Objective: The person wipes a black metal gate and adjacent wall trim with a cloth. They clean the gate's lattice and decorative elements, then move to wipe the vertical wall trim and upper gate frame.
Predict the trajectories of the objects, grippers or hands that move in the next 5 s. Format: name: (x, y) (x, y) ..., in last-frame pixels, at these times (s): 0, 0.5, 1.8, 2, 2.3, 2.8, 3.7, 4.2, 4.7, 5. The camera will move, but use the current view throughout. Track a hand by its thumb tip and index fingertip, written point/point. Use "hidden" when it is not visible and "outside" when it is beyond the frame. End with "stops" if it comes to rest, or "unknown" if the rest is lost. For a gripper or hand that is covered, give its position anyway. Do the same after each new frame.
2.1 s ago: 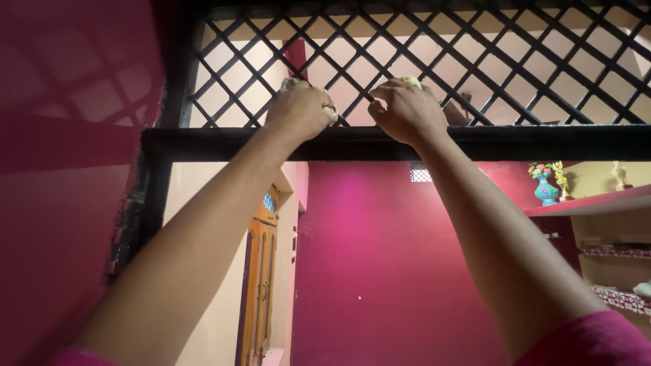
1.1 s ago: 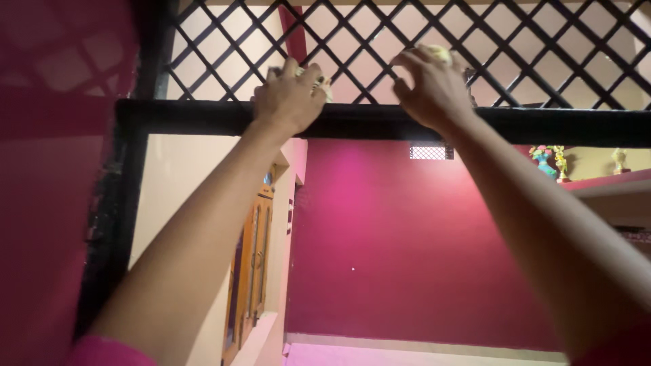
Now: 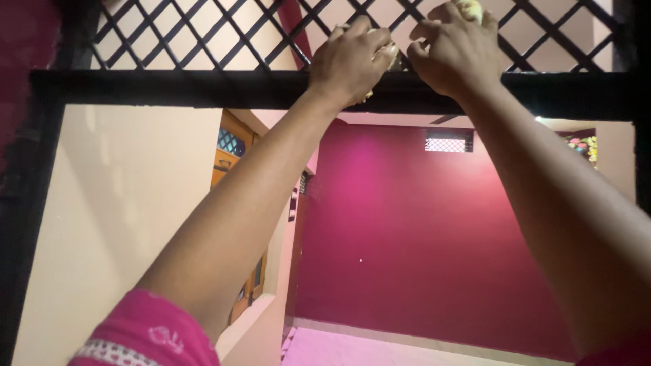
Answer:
crumpled yellowish patterned cloth: (380, 61) (339, 67) (316, 64) (317, 63) (313, 61) (314, 56) (317, 55) (289, 57) (288, 63) (295, 64)
left hand: (392, 50)/(385, 46) (341, 43)/(341, 51) (312, 49)/(313, 59) (315, 45)/(316, 50) (306, 45)/(305, 55) (308, 49)/(307, 53) (308, 43)/(307, 53) (284, 42)/(275, 52) (278, 45)/(278, 48) (291, 47)/(293, 50)
right hand: (416, 47)/(419, 36) (417, 44)/(420, 46) (351, 31)/(355, 37) (353, 42)/(356, 53) (362, 48)/(358, 55) (370, 52)/(355, 50) (368, 50)/(358, 52) (376, 50)/(362, 50) (376, 56)/(363, 53) (377, 54)/(365, 54)

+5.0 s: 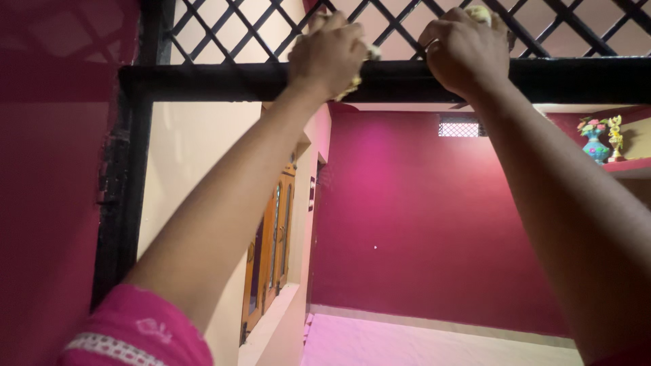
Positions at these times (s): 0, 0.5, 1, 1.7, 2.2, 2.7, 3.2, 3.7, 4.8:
crumpled yellowish patterned cloth: (359, 58) (335, 49) (317, 34) (297, 47) (304, 47) (309, 46) (316, 45) (309, 47) (304, 50)
left hand: (358, 40)/(356, 44) (326, 38)/(328, 29) (310, 31)/(311, 22) (283, 41)/(283, 49) (319, 43)/(309, 46) (321, 46)/(311, 42) (328, 40)/(316, 48) (324, 40)/(315, 48) (307, 49)/(300, 50)
right hand: (444, 43)/(428, 44) (387, 45)/(378, 18) (337, 37)/(347, 32) (355, 44)/(355, 44) (357, 39)/(356, 47) (359, 38)/(358, 46) (354, 31)/(359, 46) (362, 39)/(363, 49) (364, 48)/(359, 53)

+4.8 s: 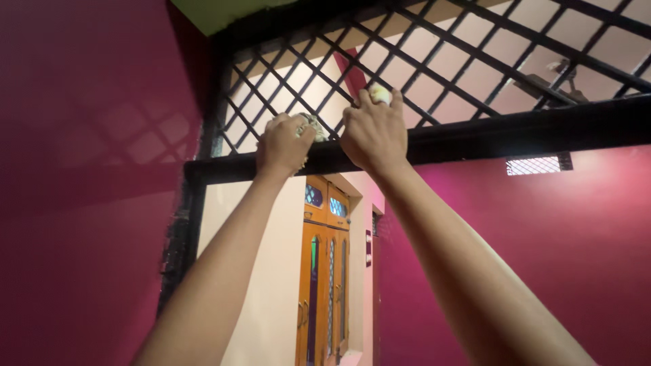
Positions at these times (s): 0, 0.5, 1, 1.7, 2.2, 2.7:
crumpled yellowish patterned cloth: (309, 128) (313, 135) (298, 136) (295, 138) (296, 138) (288, 139)
left hand: (311, 128)/(306, 128) (313, 134)/(310, 124) (300, 136)/(296, 132) (300, 132)/(297, 134) (301, 130)/(300, 133) (288, 138)/(287, 130)
right hand: (356, 120)/(355, 123) (356, 119)/(365, 134) (322, 123)/(344, 134) (318, 118)/(340, 126) (319, 119)/(343, 127) (326, 117)/(347, 131)

